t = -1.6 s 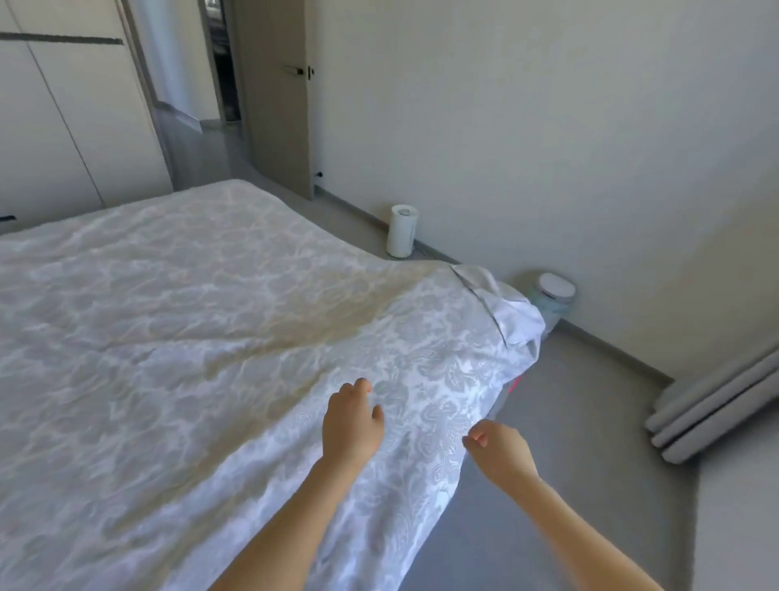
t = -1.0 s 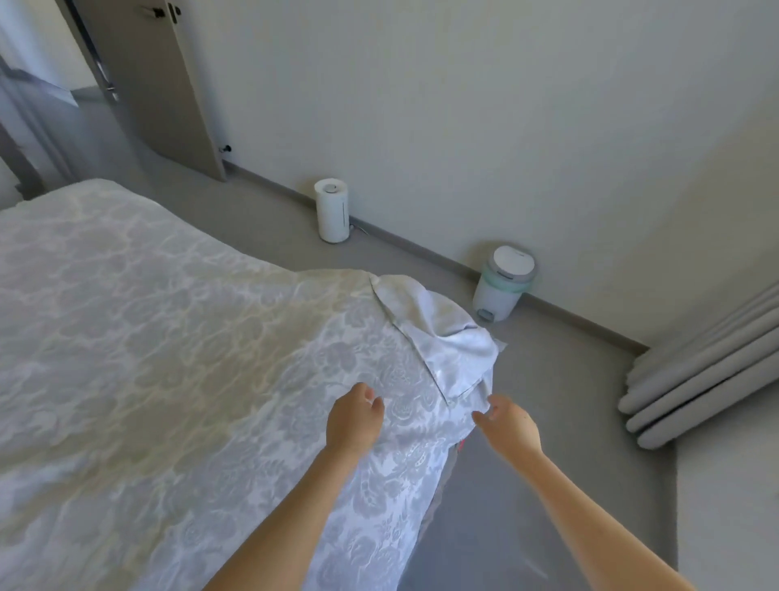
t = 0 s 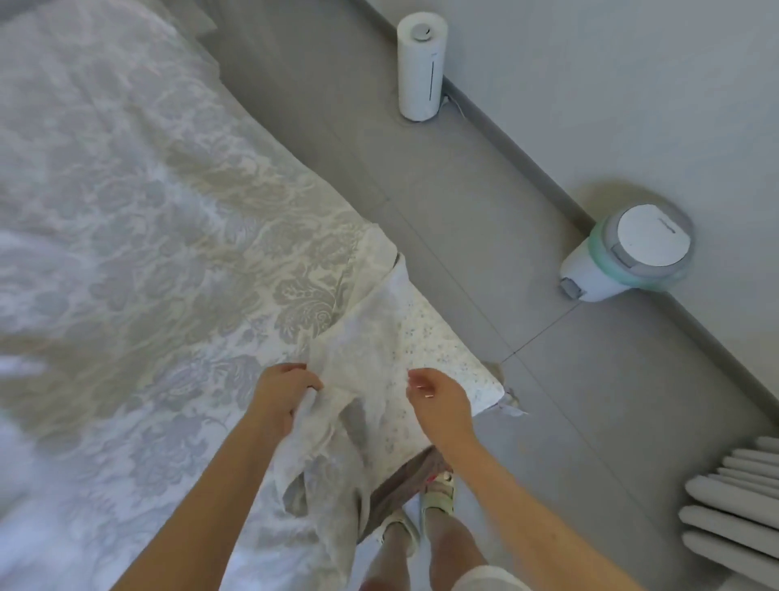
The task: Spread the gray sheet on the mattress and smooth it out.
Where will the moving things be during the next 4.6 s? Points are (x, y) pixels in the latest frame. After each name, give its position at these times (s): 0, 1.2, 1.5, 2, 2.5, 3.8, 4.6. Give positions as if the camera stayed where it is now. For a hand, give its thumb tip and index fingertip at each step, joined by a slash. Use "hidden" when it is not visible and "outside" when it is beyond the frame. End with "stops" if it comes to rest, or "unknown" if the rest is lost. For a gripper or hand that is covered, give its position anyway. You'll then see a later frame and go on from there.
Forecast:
gray patterned bed sheet: (164, 305) outside stops
white floral pillow with gray trim: (432, 359) (325, 324) (372, 170) (156, 79) outside (195, 227) (195, 227)
white floral pillow with gray trim: hidden hidden hidden hidden hidden (349, 399) (398, 244)
left hand: (316, 385)/(318, 375) (122, 152)/(180, 128) outside outside unknown
right hand: (405, 387)/(404, 372) (224, 49)/(223, 126) unknown

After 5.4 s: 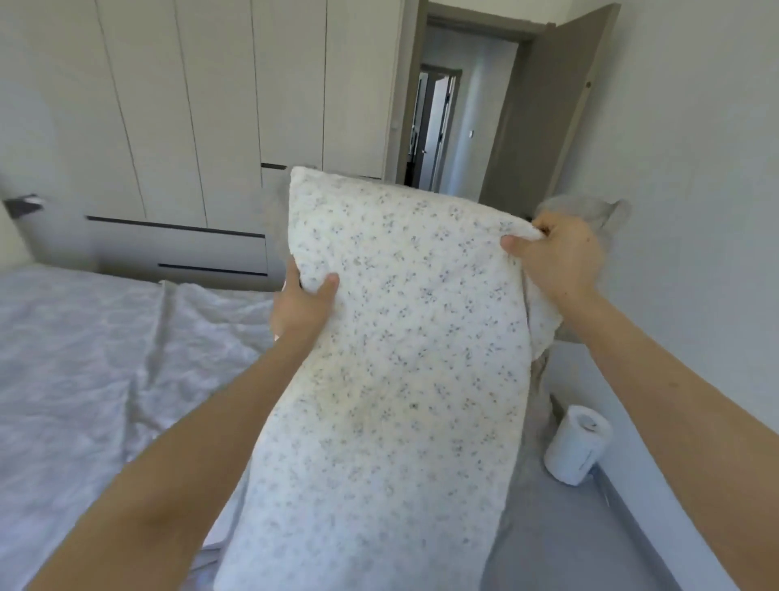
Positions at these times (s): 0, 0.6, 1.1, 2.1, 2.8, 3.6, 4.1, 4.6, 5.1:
gray patterned bed sheet: (103, 378) (103, 378) (103, 378) outside outside outside outside outside (205, 470)
white floral pillow with gray trim: (402, 384) (319, 431) (304, 440) stops
left hand: (332, 271)/(294, 257) (325, 379)/(309, 352) outside outside outside outside outside outside outside
right hand: (503, 233)/(523, 247) (444, 395)/(438, 394) outside outside outside outside outside outside outside

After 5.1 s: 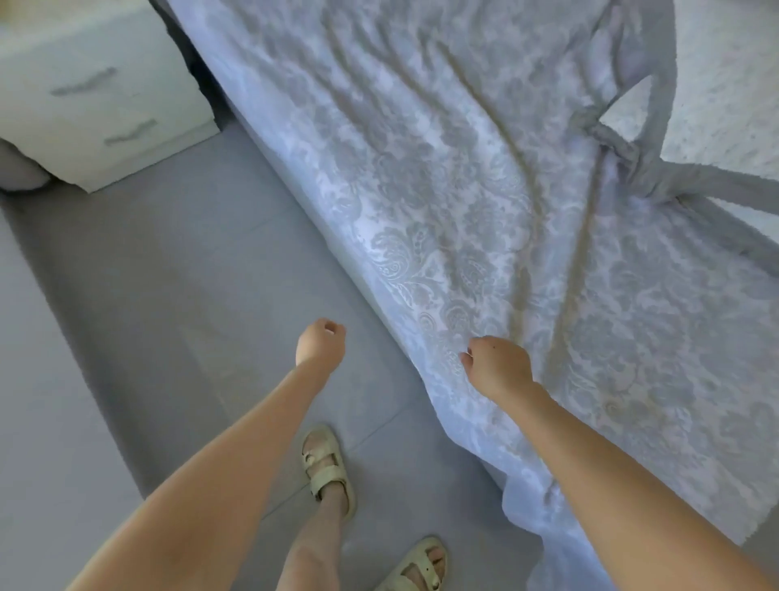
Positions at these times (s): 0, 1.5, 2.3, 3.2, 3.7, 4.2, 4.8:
gray patterned bed sheet: (487, 207) (487, 207) outside outside outside outside outside
left hand: (338, 327)/(340, 334) outside outside outside outside outside outside
right hand: (464, 346)/(480, 364) outside outside outside outside outside outside

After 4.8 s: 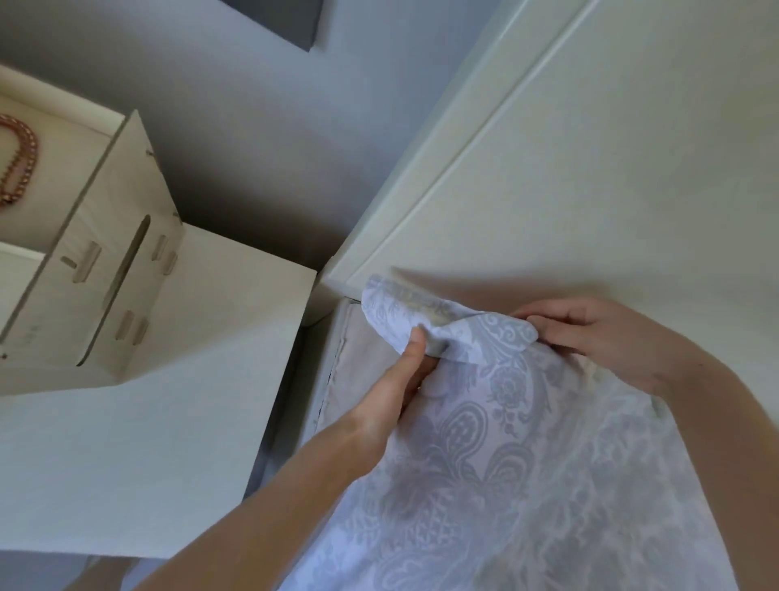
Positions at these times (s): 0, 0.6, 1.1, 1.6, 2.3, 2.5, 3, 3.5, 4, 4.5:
gray patterned bed sheet: (511, 469) (573, 519) (569, 511) (542, 527) (544, 499) (564, 508) (500, 491) (447, 450) (426, 435) (418, 433)
left hand: (423, 326)/(465, 357) (461, 341)/(497, 388) (476, 354)/(505, 396) (493, 358)/(519, 376) (494, 298)/(538, 361) (511, 308)/(548, 372) (444, 279)/(448, 333) (379, 286)/(418, 328) (360, 294)/(396, 324) (338, 290)/(366, 326)
right hand: (521, 326)/(493, 327) (646, 252)/(652, 268) (634, 294)/(606, 283) (470, 322)/(473, 382) (623, 285)/(602, 290) (648, 345)/(589, 356) (480, 288)/(465, 344) (436, 269)/(411, 306) (422, 292)/(415, 320) (427, 315)/(418, 311)

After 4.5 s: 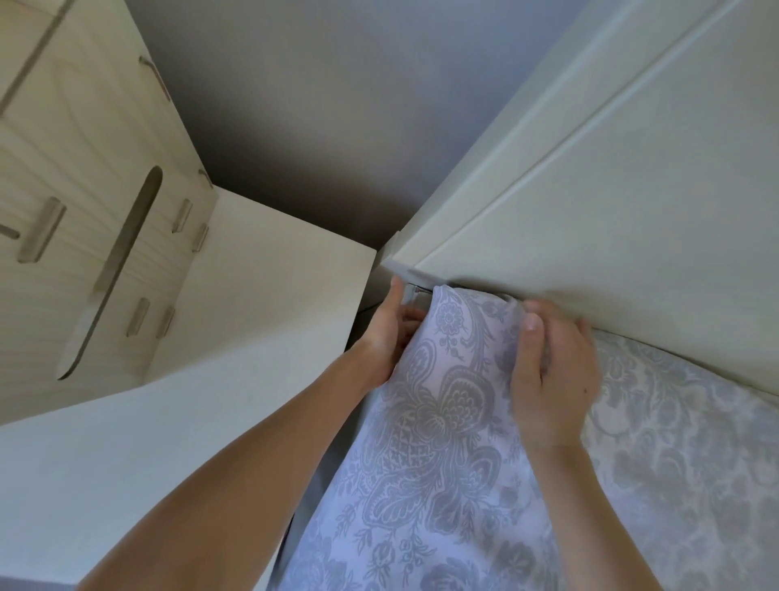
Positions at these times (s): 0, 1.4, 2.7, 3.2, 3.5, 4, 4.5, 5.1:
gray patterned bed sheet: (499, 463) (484, 568) (553, 579) (553, 579) (553, 579) (553, 579) (553, 579) hidden
left hand: (400, 274)/(432, 320) (346, 437)/(374, 464) outside/(439, 589) outside unknown
right hand: (534, 316)/(514, 307) (365, 408)/(372, 403) outside outside unknown

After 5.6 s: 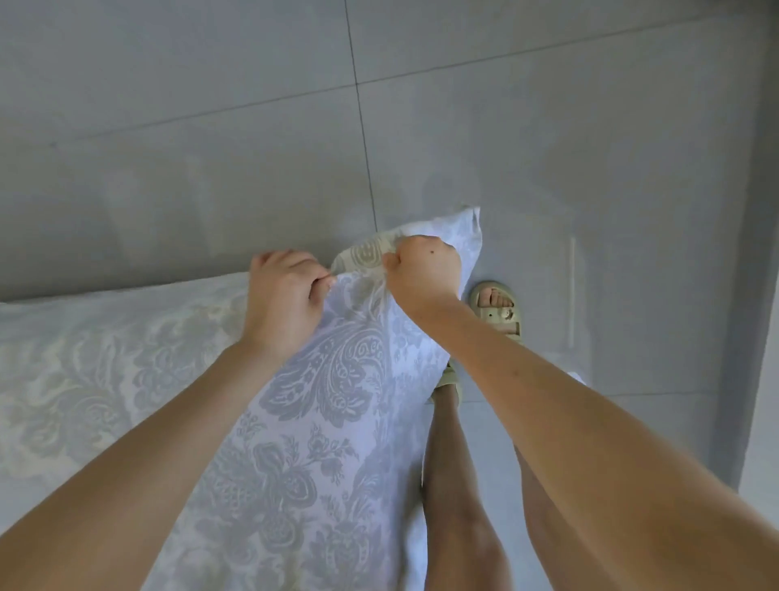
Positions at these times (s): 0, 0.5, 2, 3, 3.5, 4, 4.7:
gray patterned bed sheet: (243, 445) (228, 451) (183, 457) (137, 509) (109, 541) (190, 487) (194, 480)
left hand: (323, 278)/(320, 291) (328, 302)/(316, 321) (282, 297)/(304, 355) (250, 357)/(276, 434) (159, 433)/(204, 525) (290, 257)/(308, 295) (325, 306)/(328, 323)
right hand: (397, 252)/(408, 269) (366, 387)/(366, 401) (329, 340)/(323, 314) (323, 394)/(287, 435) (233, 480)/(236, 510) (406, 369)/(378, 401) (372, 384)/(330, 383)

